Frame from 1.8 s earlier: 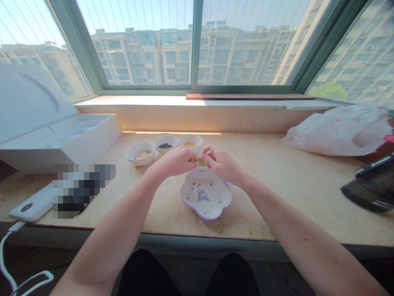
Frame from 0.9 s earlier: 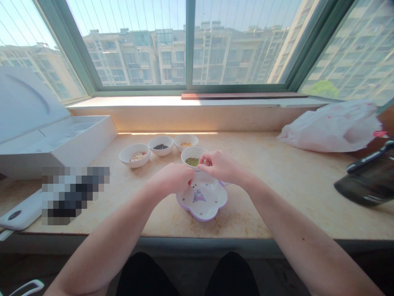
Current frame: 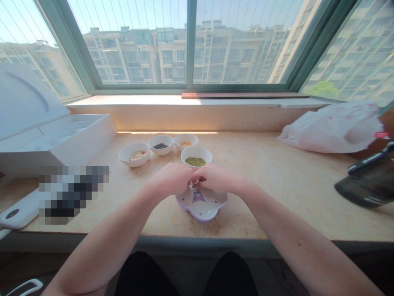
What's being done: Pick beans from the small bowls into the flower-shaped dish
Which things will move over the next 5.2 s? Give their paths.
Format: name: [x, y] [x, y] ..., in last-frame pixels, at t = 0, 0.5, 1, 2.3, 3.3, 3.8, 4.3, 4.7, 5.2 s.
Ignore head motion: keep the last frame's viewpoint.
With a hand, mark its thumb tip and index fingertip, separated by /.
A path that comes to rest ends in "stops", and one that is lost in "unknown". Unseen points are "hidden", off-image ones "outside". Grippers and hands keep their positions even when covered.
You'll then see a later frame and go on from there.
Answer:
left hand: [186, 184]/[190, 185] [183, 182]/[183, 188] [186, 182]/[185, 187] [189, 181]/[186, 188] [188, 153]/[192, 154] [190, 157]/[193, 158] [192, 158]/[194, 160] [193, 155]/[194, 155] [189, 162]/[190, 165]

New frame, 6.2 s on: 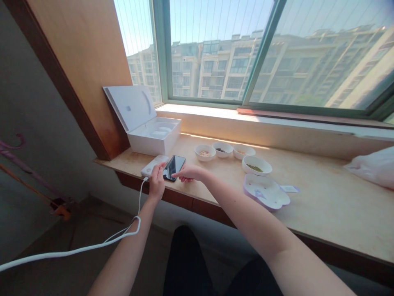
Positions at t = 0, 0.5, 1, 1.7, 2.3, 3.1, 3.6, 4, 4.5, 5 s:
white bowl of green mung beans: [257, 167] [257, 167] [257, 167] [257, 167] [257, 167] [257, 167] [257, 167] [257, 167] [259, 166] [322, 178]
left hand: [161, 168]/[166, 165] [160, 169]/[165, 165] [161, 170]/[166, 166] [164, 174]/[167, 166] [185, 178]/[187, 171] [241, 176]/[242, 169] [237, 181]/[242, 176] [235, 171]/[234, 165] [239, 177]/[242, 176] [217, 159]/[217, 153]
right hand: [168, 175]/[179, 176] [164, 173]/[174, 172] [165, 173]/[175, 173] [185, 166]/[184, 172] [193, 171]/[189, 168] [264, 181]/[262, 175] [258, 178]/[256, 175] [261, 167]/[263, 164] [261, 170]/[255, 165] [329, 186]/[320, 179]

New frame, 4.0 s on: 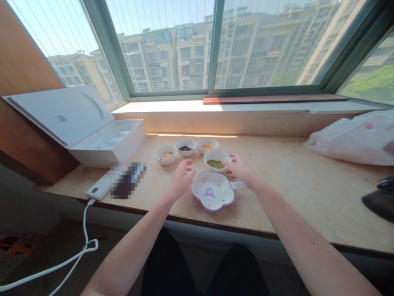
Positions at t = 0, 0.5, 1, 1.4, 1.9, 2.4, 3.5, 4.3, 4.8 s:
white bowl of green mung beans: [217, 161] [218, 162] [278, 164] [297, 169] [300, 167] stops
small white bowl of yellow beans: [207, 146] [207, 146] [207, 146] [207, 146] [207, 146] [208, 147] hidden [265, 142] [265, 142]
small white bowl of black beans: [186, 148] [186, 148] [186, 148] [186, 148] [186, 148] [186, 148] [186, 148] [188, 146] [230, 142]
left hand: [194, 172]/[195, 165] [200, 177]/[204, 174] [178, 161]/[179, 153] [176, 164]/[175, 155] [174, 162]/[173, 155] [171, 163]/[173, 158] [171, 163]/[173, 159] stops
right hand: [221, 162]/[226, 157] [223, 165]/[219, 160] [286, 170]/[279, 163] [303, 175]/[297, 167] [253, 153]/[253, 147] [202, 153]/[203, 153] unknown

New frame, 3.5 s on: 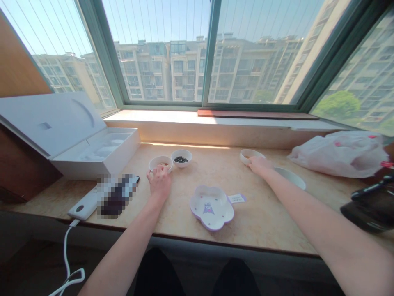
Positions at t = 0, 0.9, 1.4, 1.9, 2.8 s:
small white bowl of black beans: [182, 159] [184, 157] [224, 154] [230, 154] [241, 155]

